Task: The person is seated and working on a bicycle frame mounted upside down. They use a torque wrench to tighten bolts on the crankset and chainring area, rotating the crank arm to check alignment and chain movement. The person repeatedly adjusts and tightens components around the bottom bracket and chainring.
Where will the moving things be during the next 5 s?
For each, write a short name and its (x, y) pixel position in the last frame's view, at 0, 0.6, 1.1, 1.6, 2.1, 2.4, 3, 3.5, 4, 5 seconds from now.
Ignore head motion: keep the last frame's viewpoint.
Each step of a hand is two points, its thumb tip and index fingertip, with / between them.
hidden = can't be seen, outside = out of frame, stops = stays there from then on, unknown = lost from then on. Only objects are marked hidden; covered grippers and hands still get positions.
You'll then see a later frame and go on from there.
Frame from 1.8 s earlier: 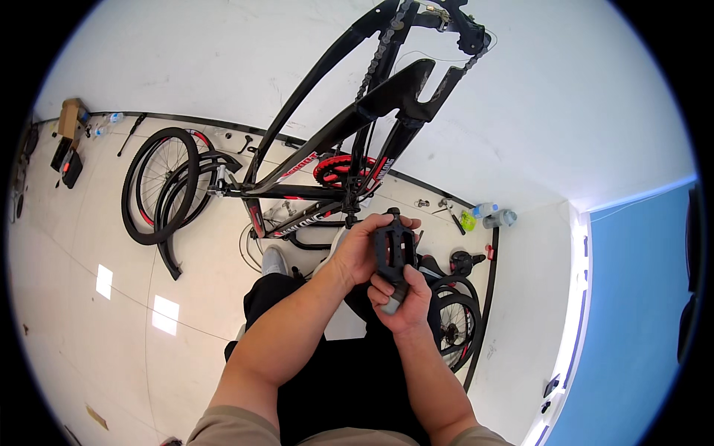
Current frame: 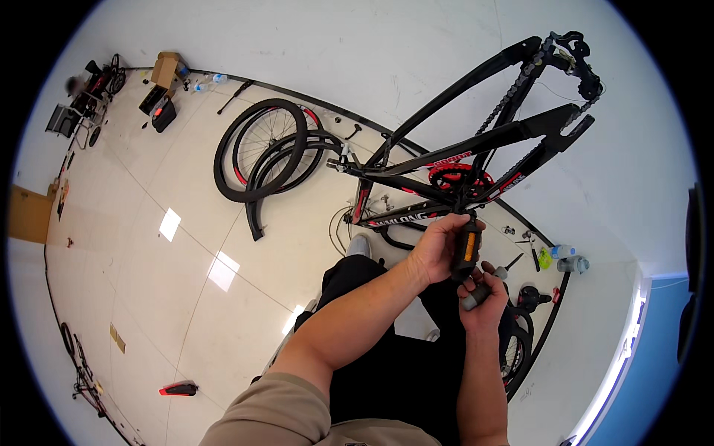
black bicycle pedal with orange reflector: (466, 251) (466, 251) (491, 257) (485, 250) (476, 253) (471, 253) (435, 244) (434, 232) (444, 234) (429, 250)
gray-handled driver tool: (486, 288) (486, 290) (508, 289) (501, 282) (483, 290) (472, 292) (463, 278) (450, 277) (464, 279) (455, 284)
left hand: (465, 215)/(480, 227) (468, 214)/(477, 225) (395, 180)/(451, 192) (457, 210)/(471, 228) (479, 220)/(500, 229) (475, 219)/(491, 230) (437, 207)/(450, 221) (447, 201)/(449, 209) (455, 205)/(453, 207) (429, 214)/(449, 226)
right hand: (487, 273)/(484, 263) (481, 282)/(476, 266) (499, 272)/(496, 272) (496, 267)/(490, 266) (490, 272)/(469, 269) (483, 271)/(461, 272) (459, 265)/(454, 265) (446, 264)/(444, 262) (466, 262)/(455, 258) (450, 270)/(440, 274)

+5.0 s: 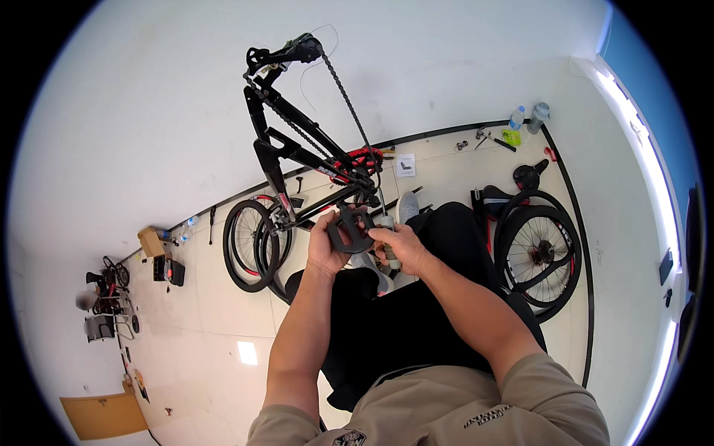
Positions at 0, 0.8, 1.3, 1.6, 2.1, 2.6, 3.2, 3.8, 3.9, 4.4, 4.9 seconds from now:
black bicycle pedal with orange reflector: (350, 231) (352, 227) (347, 227) (339, 228) (339, 225) (347, 222) (353, 223) (352, 224) (353, 223) (361, 218) (367, 215)
gray-handled driver tool: (388, 235) (387, 238) (385, 240) (372, 242) (371, 240) (376, 236) (383, 243) (391, 236) (392, 235) (397, 234) (400, 233)
left hand: (333, 210)/(354, 204) (338, 204)/(352, 200) (337, 202)/(343, 203) (332, 202)/(337, 205) (331, 199)/(337, 201) (328, 197)/(342, 200) (338, 200)/(351, 203) (340, 197)/(349, 200) (343, 197)/(354, 201) (347, 196)/(364, 196) (353, 192)/(366, 191)
right hand: (372, 231)/(374, 238) (374, 230)/(370, 237) (366, 240)/(366, 240) (358, 249)/(359, 243) (353, 244)/(355, 244) (359, 241)/(358, 243) (366, 237)/(364, 240) (377, 226)/(373, 231) (379, 223)/(376, 230) (384, 223)/(384, 225) (390, 218)/(385, 219)

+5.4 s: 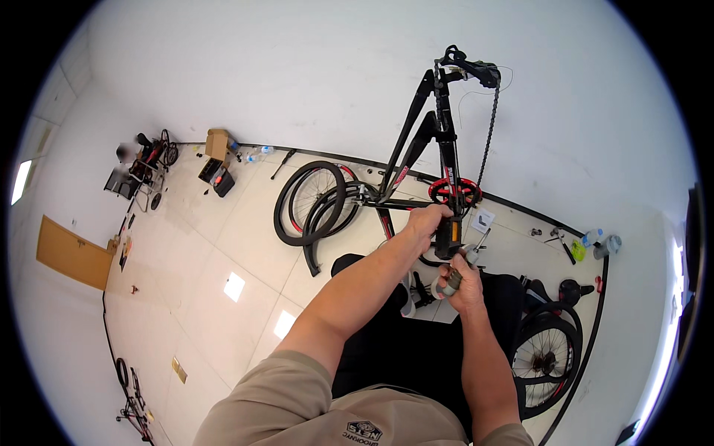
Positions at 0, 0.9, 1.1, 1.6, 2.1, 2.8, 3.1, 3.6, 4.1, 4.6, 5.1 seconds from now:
black and red bicycle frame: (430, 165) (430, 165) (430, 165) (430, 165) (430, 165) (430, 165) (430, 165) (430, 165) (430, 165) (446, 165) (443, 166)
left hand: (450, 211)/(450, 216) (446, 210)/(455, 220) (441, 211)/(454, 217) (446, 209)/(453, 217) (446, 211)/(447, 214) (444, 209)/(450, 218) (443, 210)/(450, 219) (447, 209)/(451, 215) (425, 151)/(396, 110) (444, 108)/(435, 114) (454, 109)/(439, 119)
right hand: (455, 256)/(452, 248) (464, 249)/(456, 250) (462, 248)/(452, 251) (453, 248)/(444, 251) (465, 246)/(453, 250) (447, 249)/(444, 251) (449, 248)/(445, 253) (457, 246)/(449, 252) (459, 248)/(453, 253) (462, 250)/(452, 255) (457, 266)/(461, 265)

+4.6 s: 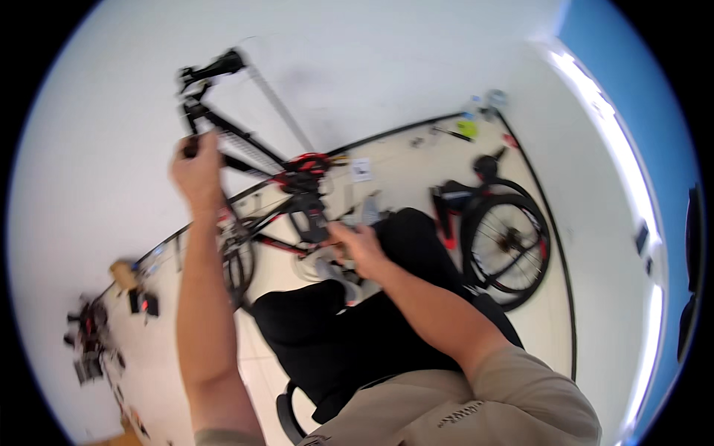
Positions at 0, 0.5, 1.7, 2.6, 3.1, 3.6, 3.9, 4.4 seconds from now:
black bicycle pedal with orange reflector: (310, 221) (306, 212) (306, 212) (306, 212) (306, 212) (306, 212) (306, 212) (330, 199)
gray-handled driver tool: (350, 229) (357, 234) (340, 175) (311, 175) (314, 172) (315, 173) (311, 169) (308, 169)
left hand: (208, 130)/(208, 141) (218, 122)/(218, 139) (216, 128)/(216, 149) (203, 135)/(201, 162) (204, 135)/(202, 162) (203, 135)/(203, 161) (204, 131)/(205, 153) (206, 130)/(205, 155)
right hand: (331, 224)/(329, 234) (345, 236)/(350, 231) (342, 180)/(345, 169) (308, 178)/(314, 174) (317, 175)/(316, 175) (316, 179)/(320, 176) (323, 172)/(321, 181) (316, 182)/(317, 181)

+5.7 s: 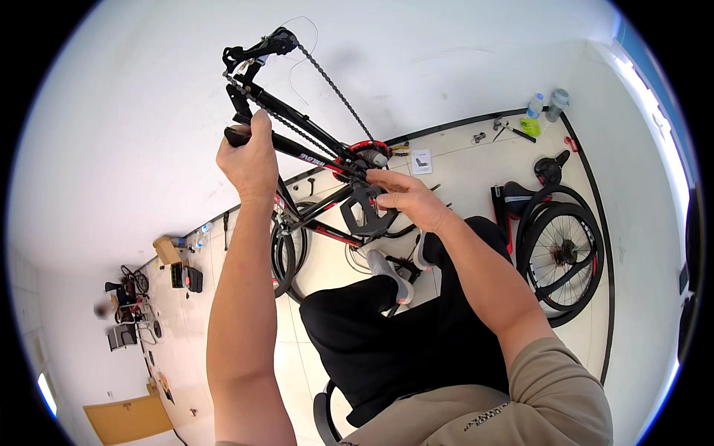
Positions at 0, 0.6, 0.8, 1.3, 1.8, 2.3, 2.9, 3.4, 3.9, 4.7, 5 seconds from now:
black bicycle pedal with orange reflector: (368, 211) (373, 205) (370, 207) (371, 205) (384, 200) (398, 190) (408, 190) (408, 187) (413, 188) (407, 190) (406, 192)
right hand: (383, 193)/(371, 175) (374, 197)/(370, 180) (375, 201)/(369, 181) (368, 195)/(366, 175) (396, 193)/(380, 181) (392, 163)/(394, 174) (396, 162)/(396, 171) (403, 162)/(392, 170) (400, 163)/(405, 175) (394, 164)/(399, 173) (392, 166)/(394, 174)

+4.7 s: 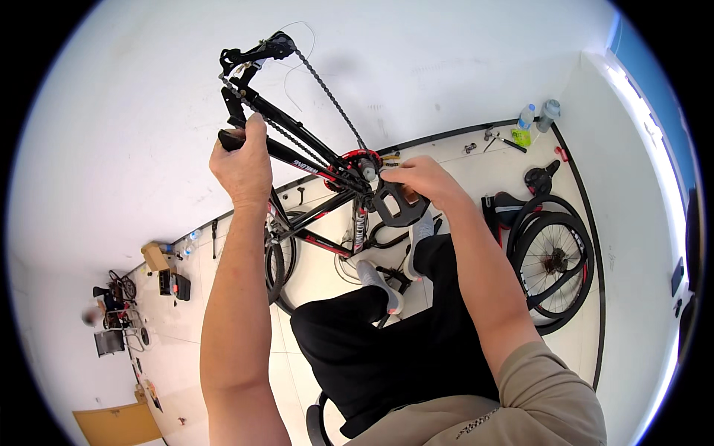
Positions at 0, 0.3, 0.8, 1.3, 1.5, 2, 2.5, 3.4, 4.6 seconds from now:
black bicycle pedal with orange reflector: (400, 202) (399, 205) (400, 203) (402, 203) (405, 200) (413, 198) stops
right hand: (388, 175)/(393, 184) (385, 177)/(387, 185) (387, 177)/(388, 186) (392, 175)/(389, 184) (393, 174)/(390, 183) (399, 172)/(398, 179) (408, 170)/(403, 179) (405, 172)/(405, 183) (402, 172)/(399, 181)

